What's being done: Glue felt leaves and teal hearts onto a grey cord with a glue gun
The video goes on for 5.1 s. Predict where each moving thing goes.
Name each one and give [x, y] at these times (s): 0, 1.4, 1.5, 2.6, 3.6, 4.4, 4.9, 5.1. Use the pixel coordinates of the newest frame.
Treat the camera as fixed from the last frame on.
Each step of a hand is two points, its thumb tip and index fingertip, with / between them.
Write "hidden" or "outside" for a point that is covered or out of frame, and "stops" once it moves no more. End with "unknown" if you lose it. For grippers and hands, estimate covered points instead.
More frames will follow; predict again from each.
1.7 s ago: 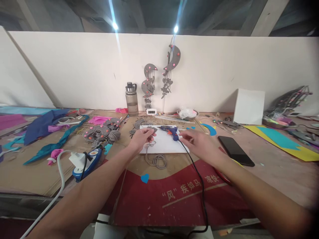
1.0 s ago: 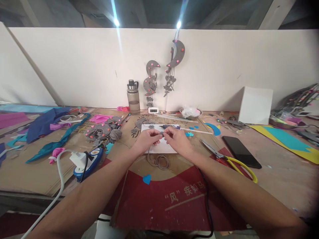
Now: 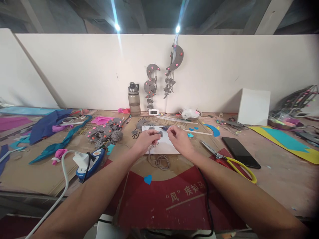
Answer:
small grey felt leaf: [160, 134] [162, 135] [162, 135] [161, 134] [161, 135] [160, 142] stops
right hand: [170, 133]/[168, 134] [166, 137]/[166, 137] [167, 137]/[166, 138] [169, 130]/[170, 136] [162, 138]/[165, 143] [165, 136]/[164, 135] [163, 138]/[165, 138] [163, 139]/[165, 141]

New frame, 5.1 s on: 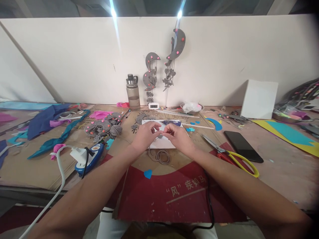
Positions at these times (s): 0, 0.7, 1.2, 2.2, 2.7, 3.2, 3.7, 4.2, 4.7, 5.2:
left hand: [162, 132]/[161, 128] [160, 122]/[160, 124] [164, 127]/[163, 131] [159, 123]/[158, 124] [155, 121]/[155, 126] [162, 125]/[163, 129] [163, 128]/[160, 131] [157, 130]/[156, 130] [157, 134]/[158, 134] [161, 135]/[159, 134]
right hand: [163, 134]/[166, 135] [167, 125]/[164, 129] [167, 126]/[164, 133] [174, 130]/[157, 123] [174, 131]/[156, 124] [165, 129]/[162, 123] [163, 130]/[163, 129] [164, 134]/[161, 129] [162, 138]/[161, 135] [163, 138]/[157, 134]

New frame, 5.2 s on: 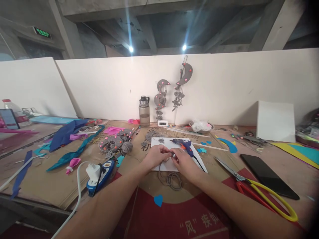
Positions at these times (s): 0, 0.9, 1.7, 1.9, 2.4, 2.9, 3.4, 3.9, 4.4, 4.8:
small grey felt leaf: [171, 154] [156, 140] [155, 138] [155, 134] [156, 131] [156, 130] [157, 131] stops
left hand: [172, 155]/[170, 154] [158, 142]/[155, 142] [155, 138]/[152, 139] [154, 136]/[152, 135] [155, 131]/[155, 132] [155, 130]/[154, 134] [155, 131]/[155, 134] [157, 133]/[157, 135] [159, 134]/[159, 137] [157, 134]/[157, 138]
right hand: [174, 158]/[168, 153] [169, 139]/[168, 138] [160, 141]/[158, 140] [160, 133]/[157, 133] [158, 132]/[157, 135] [161, 130]/[158, 134] [159, 134]/[159, 136] [161, 135]/[161, 137] [164, 136]/[162, 135] [164, 135]/[163, 134]

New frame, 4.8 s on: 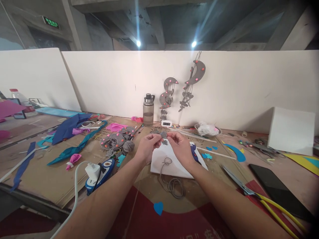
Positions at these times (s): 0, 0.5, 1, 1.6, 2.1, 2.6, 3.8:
small grey felt leaf: [164, 134] [165, 135] [166, 135] [165, 136] [165, 137] [161, 142] [160, 143]
left hand: [162, 136]/[161, 140] [163, 137]/[162, 141] [163, 138]/[162, 142] [163, 137]/[163, 141] [165, 139]/[164, 142] [162, 139]/[160, 143] [158, 145]/[156, 147]
right hand: [169, 137]/[167, 136] [168, 140]/[168, 134] [168, 139]/[170, 134] [168, 139]/[168, 138] [167, 137]/[168, 142] [172, 137]/[170, 137] [165, 144]/[164, 138]

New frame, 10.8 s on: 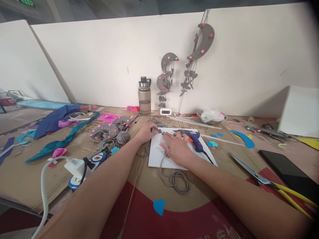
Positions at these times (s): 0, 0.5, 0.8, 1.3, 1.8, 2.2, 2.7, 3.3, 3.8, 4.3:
blue hot glue gun: [192, 137] [192, 137] [192, 137] [193, 136] [191, 136] [194, 132] [181, 116] [176, 123] [178, 123] [181, 123]
right hand: [162, 143]/[162, 137] [174, 127]/[173, 123] [203, 128]/[202, 131] [191, 140]/[199, 143] [193, 142]/[198, 141] [197, 140]/[200, 137] [179, 123]/[180, 123] [174, 129]/[173, 127] [176, 127]/[174, 131] [178, 127]/[177, 131]

